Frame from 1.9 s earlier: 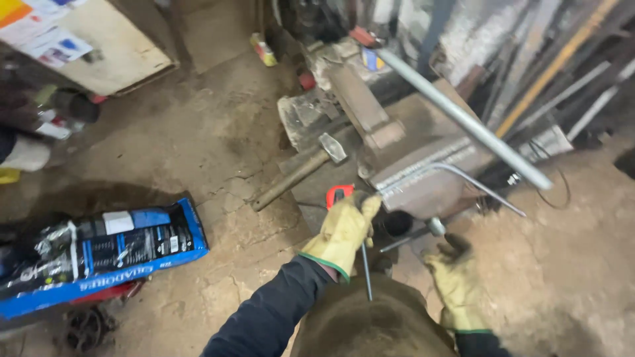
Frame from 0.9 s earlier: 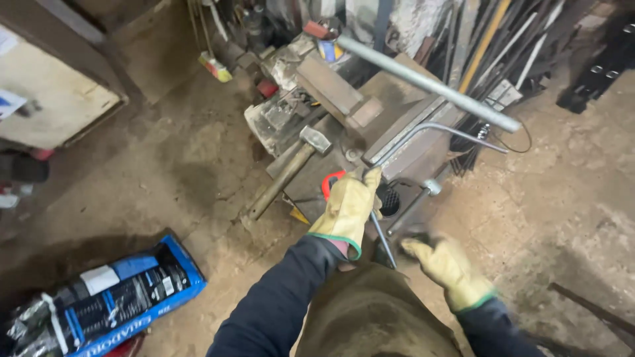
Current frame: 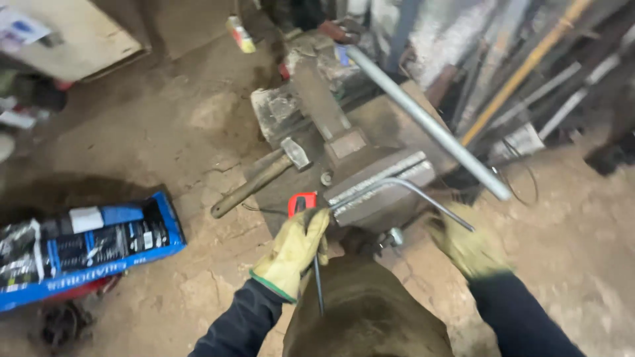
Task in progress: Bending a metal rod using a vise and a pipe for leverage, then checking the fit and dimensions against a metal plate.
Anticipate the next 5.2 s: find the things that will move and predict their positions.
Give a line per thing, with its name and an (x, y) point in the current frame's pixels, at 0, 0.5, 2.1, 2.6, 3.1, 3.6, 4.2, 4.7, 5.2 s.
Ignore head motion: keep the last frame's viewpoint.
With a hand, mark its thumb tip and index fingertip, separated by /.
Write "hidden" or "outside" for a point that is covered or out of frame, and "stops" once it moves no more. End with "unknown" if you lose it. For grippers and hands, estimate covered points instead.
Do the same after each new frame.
bent metal rod: (361, 192) (350, 169) (313, 173) (313, 173) (313, 173) (313, 173) (313, 173) (313, 173) (315, 215)
galvanized steel pipe: (429, 123) (459, 118) (337, 275) (322, 256) (321, 260) (307, 330) (445, 188) (435, 147) (436, 133)
left hand: (327, 214)/(326, 225) (343, 245)/(345, 256) outside (287, 354)/(286, 354) outside outside (381, 319)/(370, 292) (299, 287)/(295, 278) (294, 226)/(290, 218)
right hand: (429, 225)/(432, 202) (486, 200)/(500, 195) (316, 286)/(312, 278) (290, 306)/(290, 307) (282, 307)/(284, 309) (311, 342)/(305, 344) (417, 237)/(424, 241) (454, 193)/(478, 181) (415, 233)/(423, 200)

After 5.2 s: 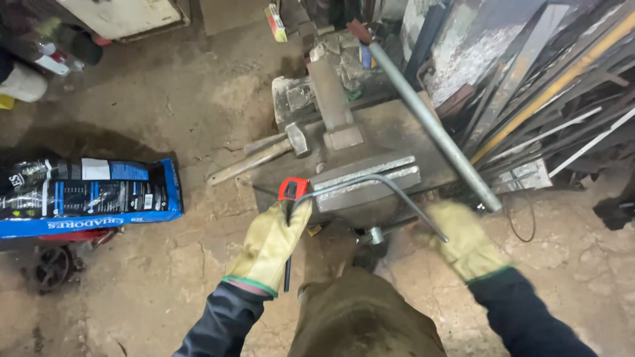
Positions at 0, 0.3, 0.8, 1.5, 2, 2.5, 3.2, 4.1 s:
bent metal rod: (340, 185) (344, 197) (336, 210) outside outside outside outside outside
vise handle: (371, 236) (371, 249) (397, 252) (561, 290) stops
left hand: (300, 207)/(296, 200) (308, 202)/(297, 206) (288, 215)/(295, 233) (492, 312)/(493, 343) outside outside outside outside
right hand: (416, 227)/(428, 195) (404, 237)/(405, 212) (441, 261)/(434, 236) outside outside outside outside outside

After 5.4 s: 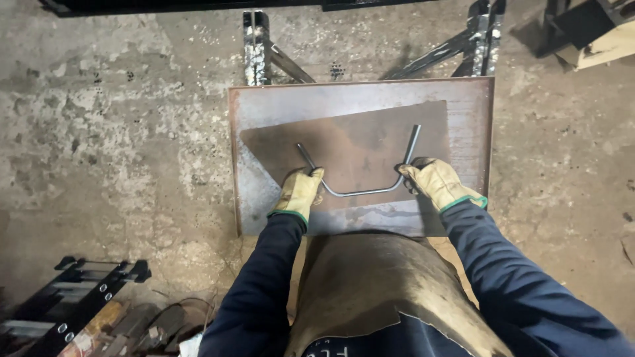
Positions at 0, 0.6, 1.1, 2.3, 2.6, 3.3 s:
bent metal rod: (363, 192) (368, 194) (373, 191) (274, 301) outside outside
left hand: (322, 168)/(320, 187) (324, 171)/(318, 192) (328, 180)/(324, 191) outside outside outside
right hand: (399, 168)/(406, 179) (399, 171)/(413, 168) (425, 174)/(423, 173) (236, 301)/(240, 294) outside outside

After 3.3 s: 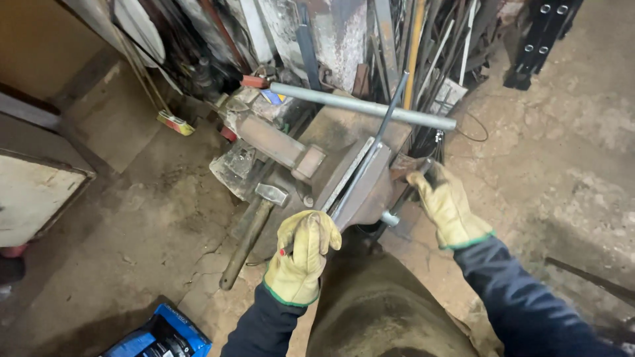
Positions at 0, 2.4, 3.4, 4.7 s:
bent metal rod: (355, 182) hidden (408, 114) (409, 123)
wooden-handled hammer: (251, 236) (251, 236) (310, 188) (323, 204)
vise handle: (402, 200) (367, 183) (299, 144) (299, 144)
right hand: (411, 181)/(411, 178) (417, 157)/(417, 150) (417, 275)/(428, 275) outside/(444, 1)

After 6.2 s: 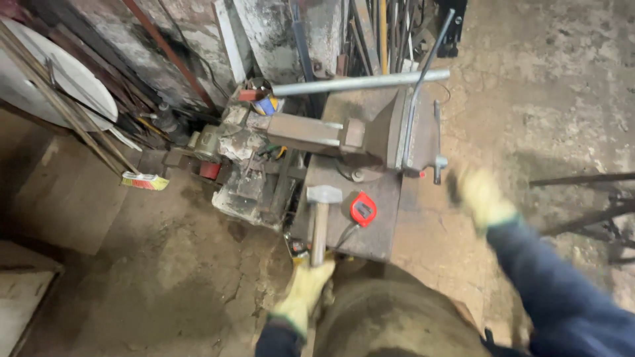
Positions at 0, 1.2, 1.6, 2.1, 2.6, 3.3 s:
bent metal rod: (410, 129) (395, 182) (397, 184) (381, 141) stops
wooden-handled hammer: (319, 230) (543, 186) (516, 163) (536, 164) (497, 187) (464, 195)
left hand: (332, 260)/(332, 266) (438, 254)/(434, 256) (429, 252)/(435, 249) (316, 196)/(353, 137) (339, 192)/(359, 140) (373, 218)/(404, 211)
right hand: (467, 182)/(463, 173) (538, 169)/(511, 169) (517, 137)/(502, 146) (540, 148)/(520, 156) (487, 172)/(481, 176) (452, 185)/(444, 185)

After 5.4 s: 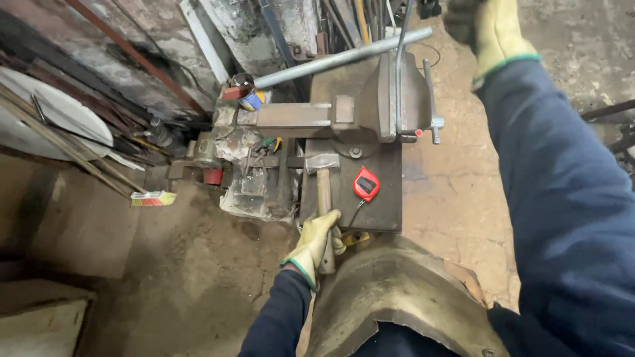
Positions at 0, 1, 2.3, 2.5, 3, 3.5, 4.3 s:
bent metal rod: (398, 94) (425, 114) outside outside outside outside outside
vise handle: (432, 102) (472, 127) (467, 138) (467, 138) hidden hidden hidden
left hand: (338, 213)/(338, 217) (428, 210)/(429, 210) outside outside outside outside outside
right hand: outside/(480, 13) (521, 110)/(482, 126) outside outside outside outside outside

